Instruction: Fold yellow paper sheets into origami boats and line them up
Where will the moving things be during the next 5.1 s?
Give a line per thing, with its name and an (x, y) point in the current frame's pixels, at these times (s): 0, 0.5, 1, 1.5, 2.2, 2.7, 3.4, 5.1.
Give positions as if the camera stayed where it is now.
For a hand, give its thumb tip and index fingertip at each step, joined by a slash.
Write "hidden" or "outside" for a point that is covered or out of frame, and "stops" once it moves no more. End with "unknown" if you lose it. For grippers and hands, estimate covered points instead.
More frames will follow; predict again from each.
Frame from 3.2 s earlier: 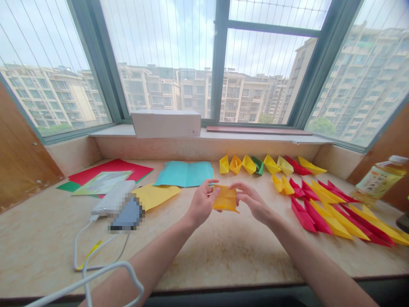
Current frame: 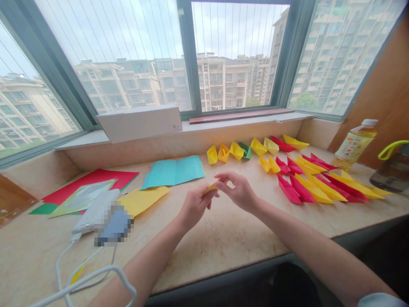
folded yellow paper sheet: (211, 188) (215, 187) (213, 186) (213, 189) (212, 188) (209, 186) (201, 190) (198, 193)
left hand: (216, 191)/(218, 197) (216, 188)/(218, 197) (208, 181)/(210, 196) (216, 192)/(216, 202) (207, 194)/(208, 205) (208, 191)/(206, 202) (196, 188)/(195, 206) (200, 191)/(193, 187)
right hand: (217, 183)/(214, 184) (221, 176)/(222, 188) (220, 178)/(219, 193) (219, 180)/(224, 201) (213, 193)/(215, 201) (211, 191)/(212, 198) (204, 197)/(201, 185) (205, 200)/(204, 177)

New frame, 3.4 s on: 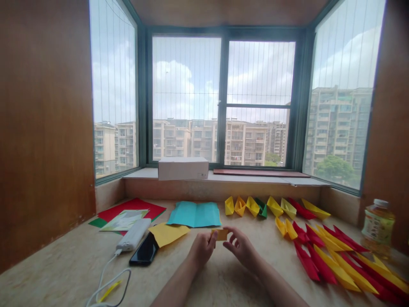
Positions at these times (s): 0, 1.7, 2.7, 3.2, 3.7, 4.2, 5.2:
folded yellow paper sheet: (220, 235) (218, 236) (226, 227) (232, 240) (223, 248) (225, 253) (222, 244)
left hand: (217, 230)/(214, 250) (220, 235)/(214, 230) (216, 232)/(216, 218) (227, 243)/(234, 243) (225, 234)/(228, 242) (228, 238)/(233, 240) (223, 232)/(225, 233)
right hand: (223, 243)/(221, 230) (224, 244)/(225, 222) (242, 224)/(239, 216) (243, 225)/(237, 221) (229, 235)/(227, 224) (230, 238)/(227, 223) (230, 231)/(227, 220)

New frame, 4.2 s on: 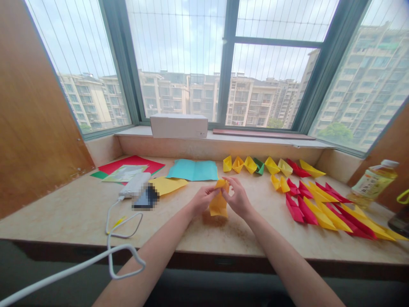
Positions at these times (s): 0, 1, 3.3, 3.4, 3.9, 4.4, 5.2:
folded yellow paper sheet: (219, 201) (216, 194) (217, 201) (217, 202) (218, 200) (218, 199) (215, 192)
left hand: (223, 190)/(227, 191) (217, 185)/(220, 186) (220, 192)/(222, 192) (220, 192)/(222, 192) (216, 193)/(222, 189) (220, 192)/(223, 190) (219, 186)/(217, 183)

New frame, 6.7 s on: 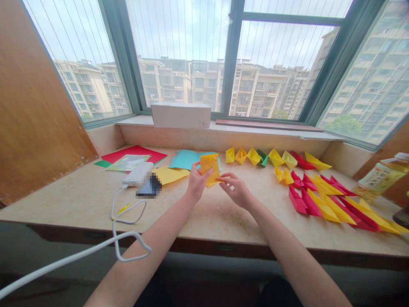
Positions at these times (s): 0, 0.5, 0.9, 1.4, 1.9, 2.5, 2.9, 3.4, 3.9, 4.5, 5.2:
folded yellow paper sheet: (210, 171) (211, 170) (228, 170) (221, 198) (223, 194) (222, 193) (222, 192) (223, 194) (222, 193) (221, 196) (216, 194)
left hand: (213, 170)/(205, 163) (216, 172)/(215, 169) (211, 167)/(207, 159) (226, 184)/(229, 185) (225, 185)/(228, 181) (225, 185)/(227, 183) (225, 185)/(227, 183) (224, 186)/(227, 184) (224, 185)/(226, 184) stops
right hand: (221, 185)/(216, 181) (224, 177)/(219, 176) (240, 172)/(238, 165) (227, 181)/(220, 175) (228, 178)/(224, 172) (228, 180)/(222, 176) (228, 180)/(221, 175) (228, 181)/(221, 174) (227, 181)/(223, 181) stops

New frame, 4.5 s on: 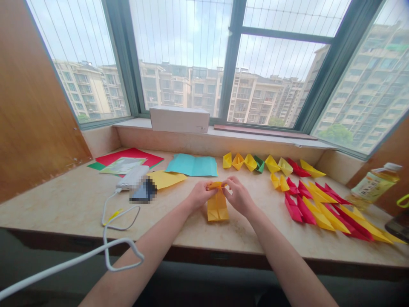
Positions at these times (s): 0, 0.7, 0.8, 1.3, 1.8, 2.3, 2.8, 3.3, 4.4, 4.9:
folded yellow paper sheet: (217, 202) (212, 200) (213, 200) (211, 197) (213, 199) (214, 198) (213, 198) (215, 197) (211, 183) (228, 182)
left hand: (222, 190)/(221, 190) (221, 189)/(221, 188) (222, 190)/(220, 190) (219, 191)/(218, 191) (223, 191)/(220, 192) (223, 192)/(222, 190) (221, 186)/(221, 187) (222, 189)/(223, 188) (213, 178)/(213, 177) (199, 170)/(216, 169)
right hand: (225, 189)/(221, 187) (224, 190)/(221, 189) (223, 189)/(221, 189) (221, 190)/(218, 190) (224, 185)/(224, 190) (226, 186)/(223, 183) (224, 184)/(220, 184) (226, 181)/(224, 178) (225, 189)/(219, 184) (239, 180)/(234, 172)

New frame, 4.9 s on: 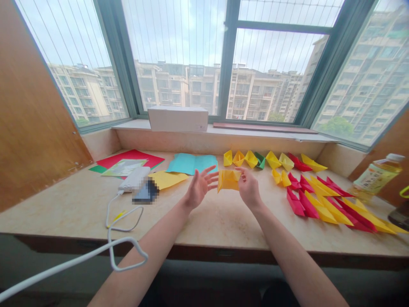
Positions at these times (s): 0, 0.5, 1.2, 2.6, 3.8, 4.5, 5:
folded yellow paper sheet: (229, 180) (219, 195) (217, 187) (217, 190) (218, 191) stops
left hand: (199, 169)/(217, 168) (225, 191)/(228, 190) (222, 185)/(222, 183) (222, 187)/(221, 186) (225, 190)/(224, 188) (223, 185)/(225, 184) (224, 188)/(225, 189)
right hand: (240, 177)/(235, 169) (231, 183)/(224, 177) (230, 179)/(227, 176) (228, 185)/(224, 185) (231, 186)/(227, 192) (226, 181)/(224, 172) (227, 185)/(226, 175)

